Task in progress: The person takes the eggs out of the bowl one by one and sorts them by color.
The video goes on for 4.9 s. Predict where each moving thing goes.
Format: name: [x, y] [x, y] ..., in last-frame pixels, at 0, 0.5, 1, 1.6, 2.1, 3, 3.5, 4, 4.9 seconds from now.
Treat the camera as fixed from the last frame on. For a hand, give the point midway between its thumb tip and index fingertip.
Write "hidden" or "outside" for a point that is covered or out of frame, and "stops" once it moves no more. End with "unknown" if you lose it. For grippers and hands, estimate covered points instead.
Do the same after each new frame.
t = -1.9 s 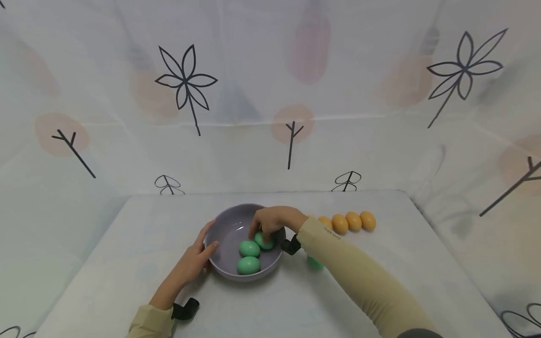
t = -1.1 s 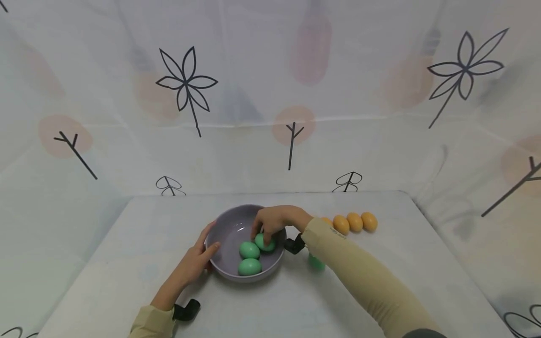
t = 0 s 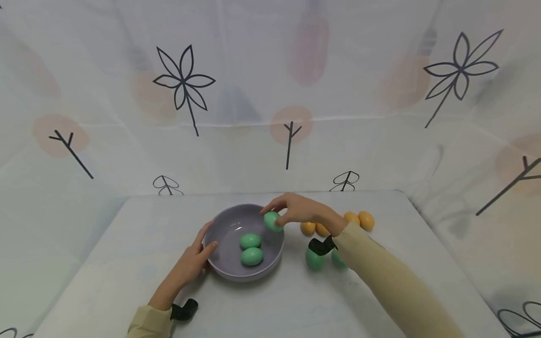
green egg: [273, 222] [293, 220] [321, 220] [355, 230] [362, 242] [353, 254] stops
right hand: [277, 220] [297, 218] [325, 218] [359, 228] [367, 238] [357, 250] [355, 252] [356, 252] [358, 247]

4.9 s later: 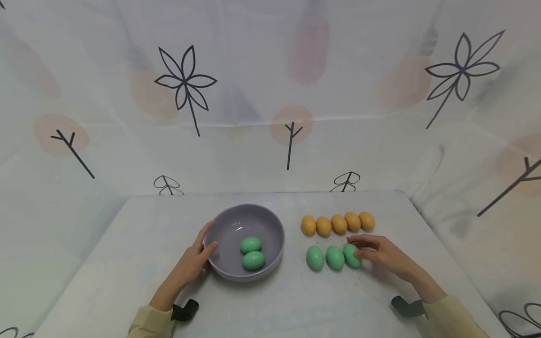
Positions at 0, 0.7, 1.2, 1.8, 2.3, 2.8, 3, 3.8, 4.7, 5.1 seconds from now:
green egg: [251, 245] [251, 245] [251, 245] [251, 245] [250, 244] [251, 240] [251, 241] [247, 237] [253, 227] [267, 226]
right hand: [359, 247] [335, 233] [289, 226] [243, 229] [247, 244] [251, 246] [251, 246] [248, 238] [254, 229] [268, 225]

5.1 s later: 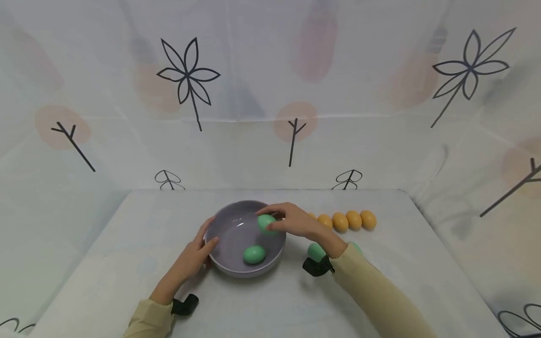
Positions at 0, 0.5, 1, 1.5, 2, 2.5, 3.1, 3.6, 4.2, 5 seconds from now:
green egg: [268, 223] [296, 223] [329, 222] [363, 228] [375, 239] [373, 250] [370, 252] stops
right hand: [269, 223] [299, 219] [333, 217] [368, 223] [379, 236] [377, 246] [373, 249] [375, 248] [377, 247] [376, 228]

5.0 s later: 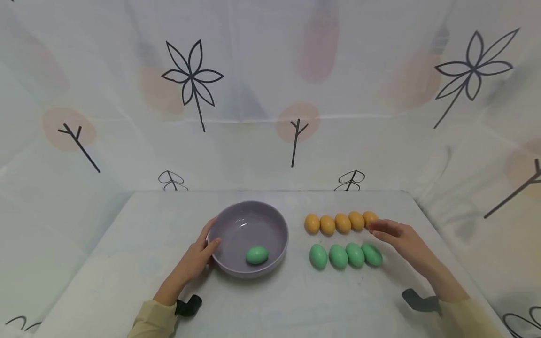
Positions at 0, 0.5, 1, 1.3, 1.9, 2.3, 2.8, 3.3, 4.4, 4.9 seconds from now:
green egg: [257, 255] [257, 255] [257, 255] [257, 255] [257, 255] [257, 258] [258, 258] [255, 245] [319, 216] [374, 227]
right hand: [379, 229] [334, 223] [287, 217] [267, 222] [254, 250] [258, 258] [260, 259] [257, 245] [326, 215] [379, 223]

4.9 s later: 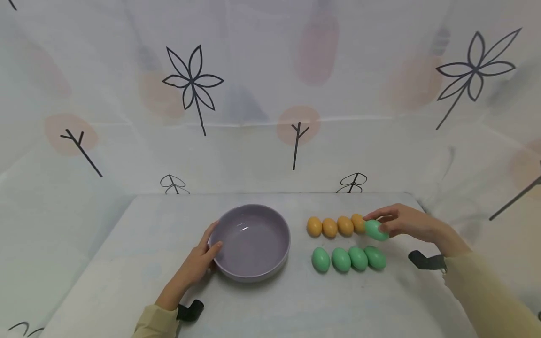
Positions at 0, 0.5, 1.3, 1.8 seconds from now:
green egg: [377, 230] [402, 248] [393, 254] [391, 254]
right hand: [382, 226] [406, 242] [396, 248] [394, 248]

